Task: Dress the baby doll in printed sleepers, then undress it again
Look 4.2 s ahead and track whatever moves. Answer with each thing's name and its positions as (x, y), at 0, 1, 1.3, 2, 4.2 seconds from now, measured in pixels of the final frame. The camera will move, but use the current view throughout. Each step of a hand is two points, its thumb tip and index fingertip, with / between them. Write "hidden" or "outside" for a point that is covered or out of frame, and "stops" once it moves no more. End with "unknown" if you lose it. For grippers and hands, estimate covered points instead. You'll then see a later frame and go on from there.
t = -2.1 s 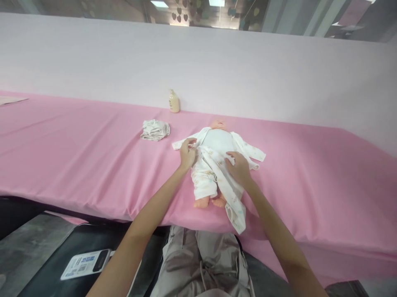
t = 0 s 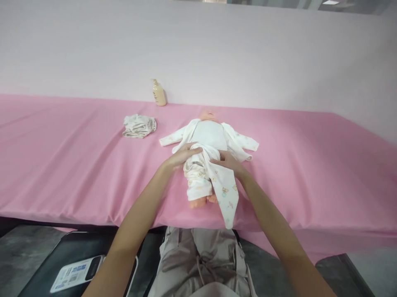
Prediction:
white printed baby pants: (209, 174) (206, 174) (202, 171) (203, 170) (204, 169)
left hand: (206, 151)/(208, 151) (209, 163)/(213, 148) (209, 157)/(210, 149) (207, 153)/(210, 146) (209, 164)/(214, 146)
right hand: (209, 160)/(210, 159) (213, 151)/(211, 151) (211, 162)/(208, 156) (214, 157)/(211, 149) (213, 159)/(215, 156)

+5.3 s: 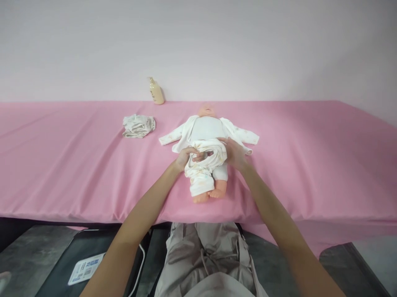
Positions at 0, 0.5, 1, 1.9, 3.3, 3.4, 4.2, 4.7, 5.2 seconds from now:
white printed baby pants: (205, 163) (203, 164) (209, 169) (206, 162) (211, 166) (211, 166) (220, 164) (217, 169) (217, 173)
left hand: (200, 153)/(197, 157) (193, 149)/(190, 152) (216, 172)/(224, 154) (204, 152)/(203, 136) (211, 158)/(210, 153) (211, 157)/(209, 148) (228, 192)/(234, 187) (213, 155)/(213, 157) (214, 157)/(215, 155)
right hand: (223, 142)/(218, 142) (219, 158)/(214, 147) unknown

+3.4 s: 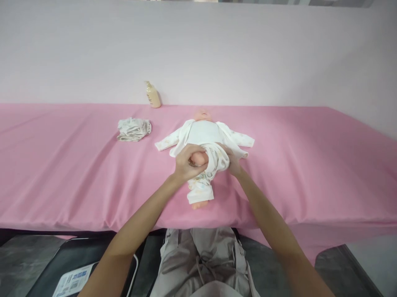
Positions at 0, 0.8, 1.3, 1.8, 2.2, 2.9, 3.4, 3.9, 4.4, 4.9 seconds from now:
white printed baby pants: (207, 171) (215, 169) (212, 173) (212, 178) (212, 180) (213, 178) (211, 175) (210, 174) (206, 178) (207, 177)
left hand: (206, 162)/(204, 153) (223, 196)/(229, 191) (208, 159)/(209, 161) (209, 161)/(210, 159) (206, 167)/(207, 167) (207, 159)/(203, 160) (198, 158)/(191, 162) (197, 150)/(195, 153) (203, 153)/(196, 157) (192, 159)/(183, 162)

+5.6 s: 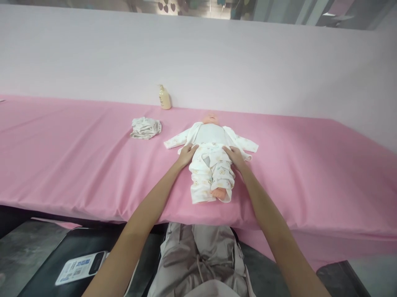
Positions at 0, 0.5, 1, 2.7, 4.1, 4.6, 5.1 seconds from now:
white printed baby pants: (212, 171) (213, 175) (219, 178) (216, 174) (213, 177) (215, 177) (211, 176)
left hand: (199, 146)/(195, 152) (201, 144)/(200, 146) (201, 147)/(203, 147) (201, 148)/(199, 148) (200, 144)/(200, 139) (202, 143)/(202, 141) (196, 144)/(195, 149)

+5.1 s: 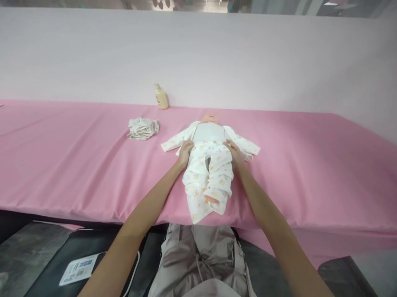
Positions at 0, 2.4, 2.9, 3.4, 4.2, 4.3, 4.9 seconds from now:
left hand: (193, 143)/(192, 148) (194, 129)/(192, 133) (191, 130)/(187, 131) (219, 132)/(220, 134) (213, 133)/(210, 126) stops
right hand: (224, 143)/(228, 150) (224, 131)/(224, 135) (231, 135)/(233, 137) (232, 138)/(234, 138) (219, 143)/(222, 141) (217, 147)/(221, 146) (211, 139)/(215, 140)

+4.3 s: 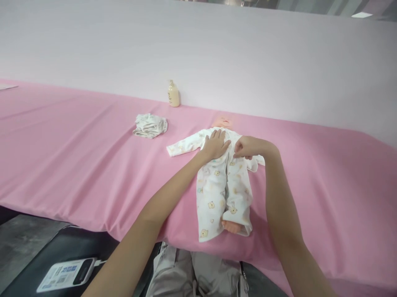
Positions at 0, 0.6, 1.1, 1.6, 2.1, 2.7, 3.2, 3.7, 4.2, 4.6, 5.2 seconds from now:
left hand: (229, 142)/(226, 133) (229, 142)/(226, 134) (230, 143)/(227, 134) (227, 136)/(224, 132) (225, 132)/(226, 132) (223, 131)/(226, 131) (223, 130)/(222, 128) (221, 131)/(219, 127) (222, 138)/(223, 134) (228, 142)/(228, 141) (225, 142)/(225, 138)
right hand: (234, 160)/(239, 158) (232, 151)/(234, 152) (232, 132)/(230, 134) (225, 130)/(223, 130) (230, 132)/(227, 131) (229, 131)/(226, 131) (225, 133)/(225, 133) unknown

